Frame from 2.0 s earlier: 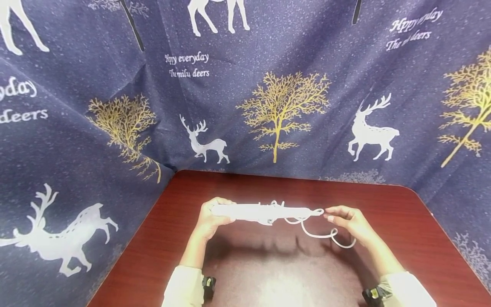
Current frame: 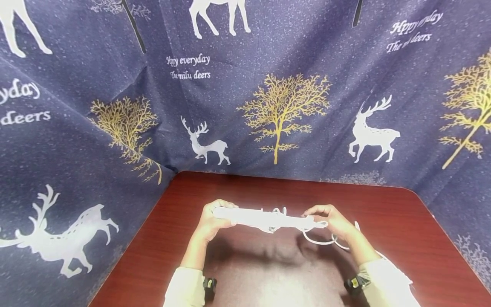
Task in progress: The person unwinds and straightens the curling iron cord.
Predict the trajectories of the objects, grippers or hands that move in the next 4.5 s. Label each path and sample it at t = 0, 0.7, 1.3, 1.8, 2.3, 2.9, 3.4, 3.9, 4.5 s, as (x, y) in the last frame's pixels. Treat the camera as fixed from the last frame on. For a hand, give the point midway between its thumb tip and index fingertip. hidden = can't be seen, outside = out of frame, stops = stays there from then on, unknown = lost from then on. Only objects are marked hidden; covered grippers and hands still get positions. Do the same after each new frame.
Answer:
white curling iron with cord: (265, 219) (266, 221) (261, 217) (257, 209) (256, 206) (257, 209) (260, 217) (259, 222) (257, 219)
left hand: (232, 217) (233, 218) (230, 216) (226, 213) (225, 210) (226, 211) (229, 215) stops
right hand: (306, 220) (312, 205) (327, 201) (330, 224) (326, 235) (321, 224) (322, 210) (328, 205) (335, 218)

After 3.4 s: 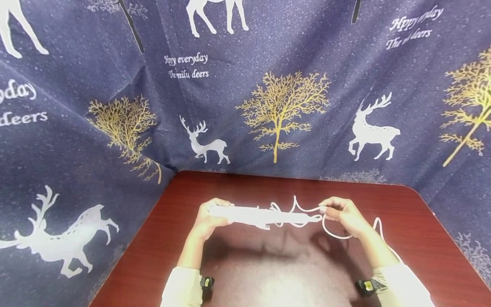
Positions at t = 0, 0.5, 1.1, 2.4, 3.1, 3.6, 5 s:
white curling iron with cord: (259, 216) (258, 221) (256, 218) (251, 201) stops
left hand: (228, 215) (229, 219) (227, 217) (224, 205) (221, 205) stops
right hand: (321, 209) (328, 204) (334, 217) (331, 244) (324, 233) (325, 229) (305, 225)

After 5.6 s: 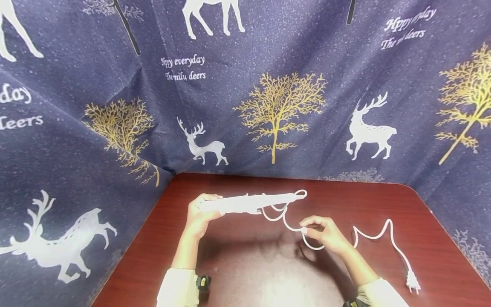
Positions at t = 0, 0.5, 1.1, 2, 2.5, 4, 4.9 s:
white curling iron with cord: (248, 203) (247, 201) (248, 207) (252, 217) (248, 214) (242, 205) (238, 211)
left hand: (218, 207) (216, 206) (216, 209) (220, 216) (219, 215) (213, 210) (209, 215)
right hand: (302, 230) (302, 235) (301, 223) (315, 203) (319, 206) (317, 230) (315, 232)

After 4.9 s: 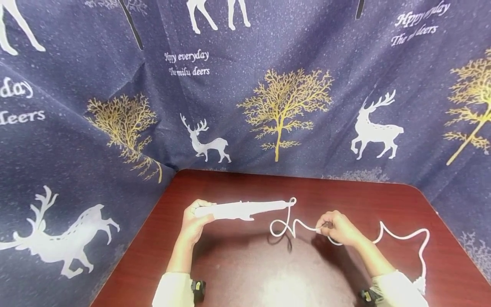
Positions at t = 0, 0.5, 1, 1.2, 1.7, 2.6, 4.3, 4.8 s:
white curling iron with cord: (241, 210) (240, 210) (239, 212) (237, 213) (233, 214) (229, 215) (225, 217) (222, 221)
left hand: (211, 213) (211, 213) (211, 217) (209, 218) (205, 220) (202, 223) (201, 226) (200, 234)
right hand: (318, 232) (319, 229) (335, 233) (345, 237) (371, 243) (406, 250) (416, 275) unknown

